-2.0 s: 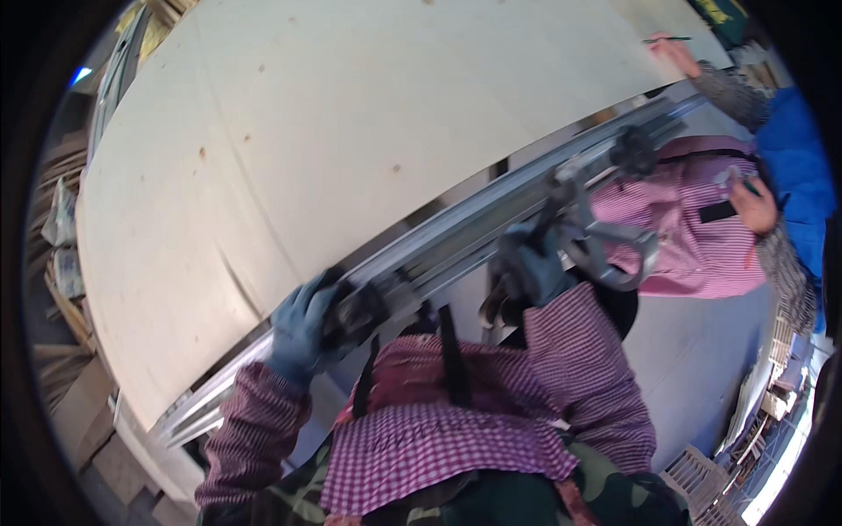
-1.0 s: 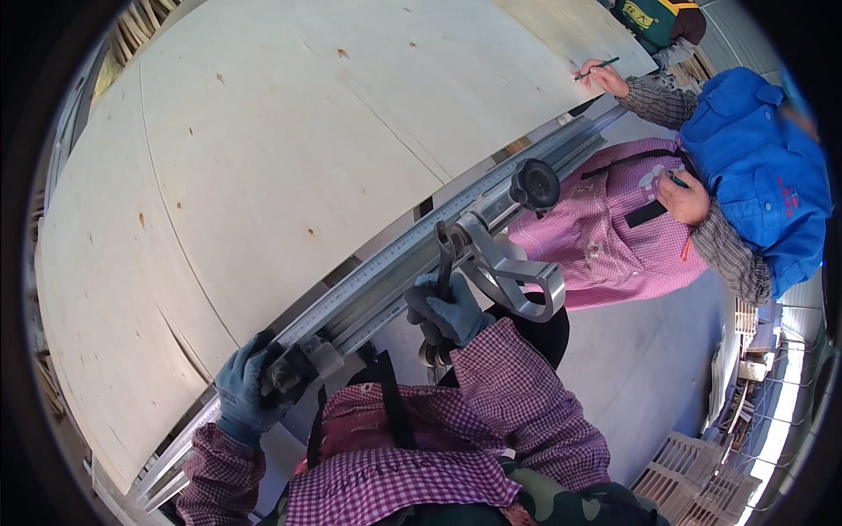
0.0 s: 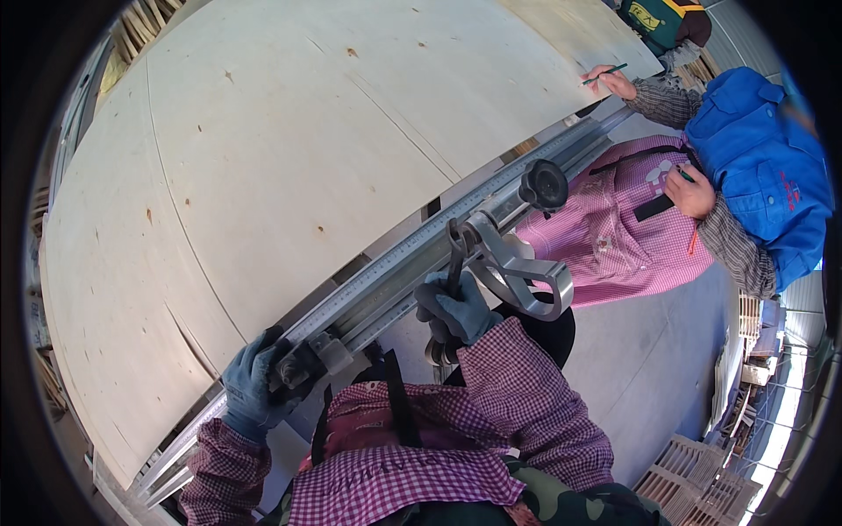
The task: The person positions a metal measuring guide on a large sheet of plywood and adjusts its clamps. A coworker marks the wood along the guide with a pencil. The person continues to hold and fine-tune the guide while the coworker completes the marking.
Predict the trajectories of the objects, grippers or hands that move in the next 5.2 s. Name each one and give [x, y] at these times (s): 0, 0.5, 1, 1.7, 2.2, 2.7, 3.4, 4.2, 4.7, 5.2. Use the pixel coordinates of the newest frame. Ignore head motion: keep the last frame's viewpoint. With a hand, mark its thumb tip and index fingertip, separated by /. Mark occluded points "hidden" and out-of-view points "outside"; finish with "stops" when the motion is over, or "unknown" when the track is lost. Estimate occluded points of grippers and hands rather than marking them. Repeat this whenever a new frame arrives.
dark steel open-end wrench: [454, 274] [454, 275] [452, 274] [457, 267] [489, 247] [481, 258] [510, 272] [507, 269] [508, 292] [486, 290]
metal sliding stop block with bolt: [300, 367] [301, 367] [299, 367] [300, 362] [306, 358] [304, 359] [307, 367] [321, 354] [317, 367] [315, 369]
left hand: [302, 380]/[282, 342] [302, 380]/[283, 343] [301, 380]/[282, 344] [303, 382]/[280, 337] [309, 383]/[285, 328] [310, 382]/[279, 333] [308, 383]/[283, 339] [325, 377]/[299, 323] [322, 386]/[294, 333] [321, 389]/[292, 341]
right hand: [426, 295]/[413, 290] [426, 295]/[414, 293] [424, 297]/[412, 291] [428, 290]/[415, 281] [456, 273]/[439, 270] [443, 285]/[435, 285] [485, 266]/[471, 287] [473, 282]/[465, 279] [466, 298]/[458, 292] [443, 306]/[438, 307]

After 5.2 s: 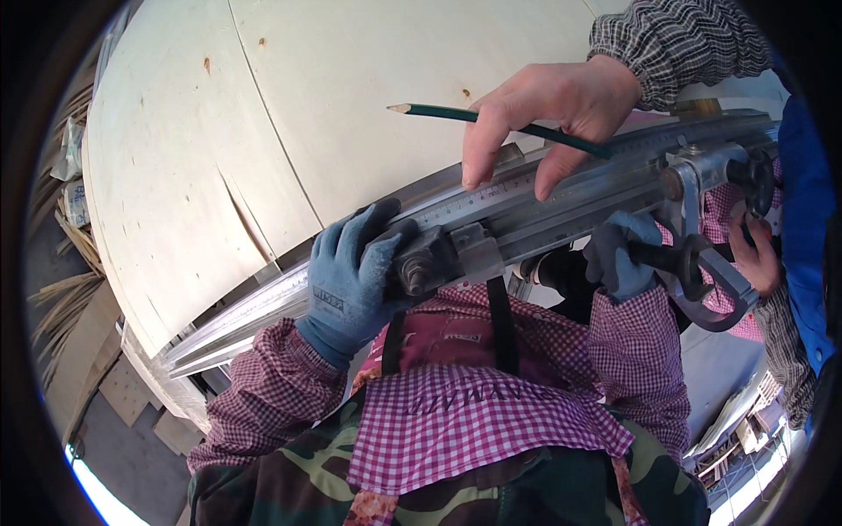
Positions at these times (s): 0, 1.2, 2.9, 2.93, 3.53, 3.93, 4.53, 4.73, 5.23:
dark steel open-end wrench: [654, 255] [659, 237] [604, 303] [602, 300] [607, 292] [623, 299] [591, 294] [589, 295] [597, 298]
metal sliding stop block with bolt: [425, 263] [463, 239] [449, 240] [448, 240] [457, 245] [466, 246] stops
left hand: [420, 284]/[407, 222] [442, 258]/[428, 197] [405, 271]/[375, 212] [403, 271]/[374, 212] [408, 274]/[377, 230] [411, 278]/[377, 242] [369, 258]/[366, 245] [379, 260]/[370, 248] [399, 275]/[377, 252]
right hand: [605, 247]/[593, 241] [609, 231]/[611, 200] [588, 302]/[592, 308] [588, 302]/[593, 306] [584, 296]/[585, 289] [590, 311]/[583, 301] [584, 323]/[599, 308] [583, 319]/[601, 310] [592, 328]/[607, 312]

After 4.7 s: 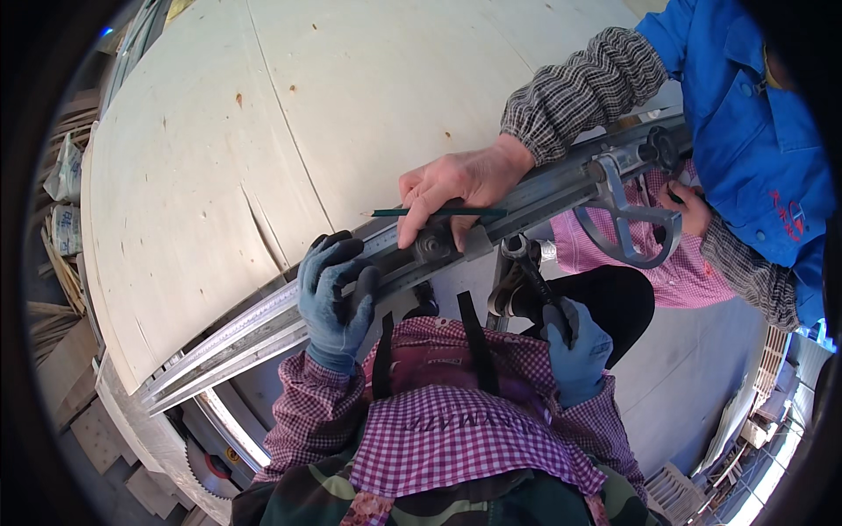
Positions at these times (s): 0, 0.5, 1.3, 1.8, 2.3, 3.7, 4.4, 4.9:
dark steel open-end wrench: [546, 293] [554, 294] [587, 302] [578, 313] [570, 311] [578, 305] stops
left hand: [369, 274]/[363, 260] [386, 285]/[369, 261] [419, 285]/[388, 229] [414, 274]/[366, 223] [413, 282]/[372, 248] [410, 285]/[380, 257] stops
right hand: [546, 315]/[560, 303] [557, 320]/[566, 303] [586, 320]/[588, 295] [568, 326]/[579, 300] [562, 326]/[583, 294] [569, 318]/[582, 292] stops

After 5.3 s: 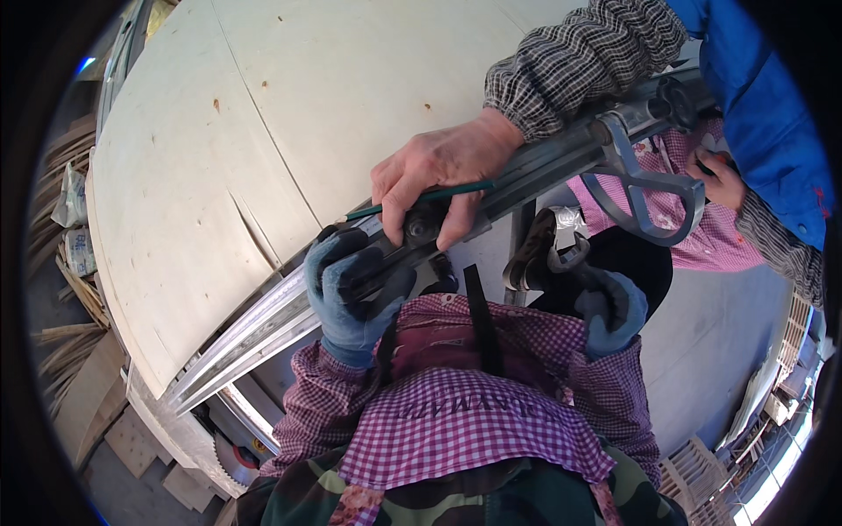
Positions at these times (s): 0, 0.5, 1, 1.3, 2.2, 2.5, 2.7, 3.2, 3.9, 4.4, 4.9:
dark steel open-end wrench: [593, 280] [585, 289] [590, 275] [566, 249] [503, 261] [442, 274] [510, 288] [538, 194] [470, 269] [553, 216] [490, 163]
metal sliding stop block with bolt: [424, 224] [424, 224] [424, 224] [426, 226] [439, 224] [440, 222] stops
left hand: [402, 272]/[371, 252] [395, 276]/[368, 258] [408, 267]/[352, 214] [418, 250]/[401, 202] [435, 250]/[416, 196] [423, 241]/[416, 194] [435, 246]/[419, 192] [431, 245]/[418, 189] [431, 248]/[421, 191] stops
right hand: [585, 297]/[592, 269] [576, 304]/[593, 268] [596, 300]/[602, 269] [590, 287]/[582, 257] [518, 288]/[516, 278] [432, 316]/[427, 308] [497, 327]/[488, 300] [564, 214]/[552, 179] [458, 310]/[463, 294] [575, 235]/[571, 225] [514, 148]/[519, 129]

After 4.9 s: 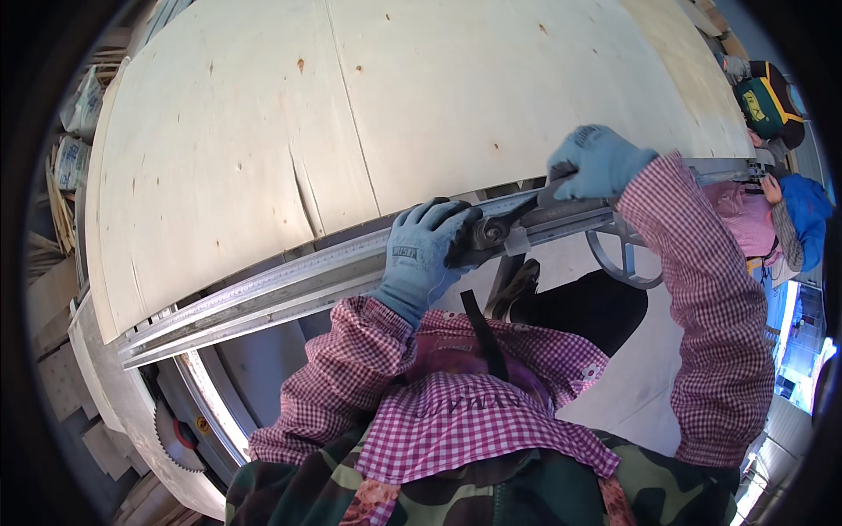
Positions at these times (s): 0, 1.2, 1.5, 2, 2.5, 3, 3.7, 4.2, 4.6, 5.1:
dark steel open-end wrench: [533, 203] [548, 220] [522, 189] [496, 284] [552, 235] [521, 190] [536, 276] [540, 215] [535, 213] [517, 283]
right hand: [556, 196]/[560, 183] [565, 227]/[576, 222] [530, 181]/[536, 155] [494, 283]/[468, 313] [573, 249]/[578, 248] [533, 186]/[543, 168] [541, 288]/[528, 297] [556, 210]/[557, 199] [546, 214]/[557, 211] [515, 285]/[500, 320]

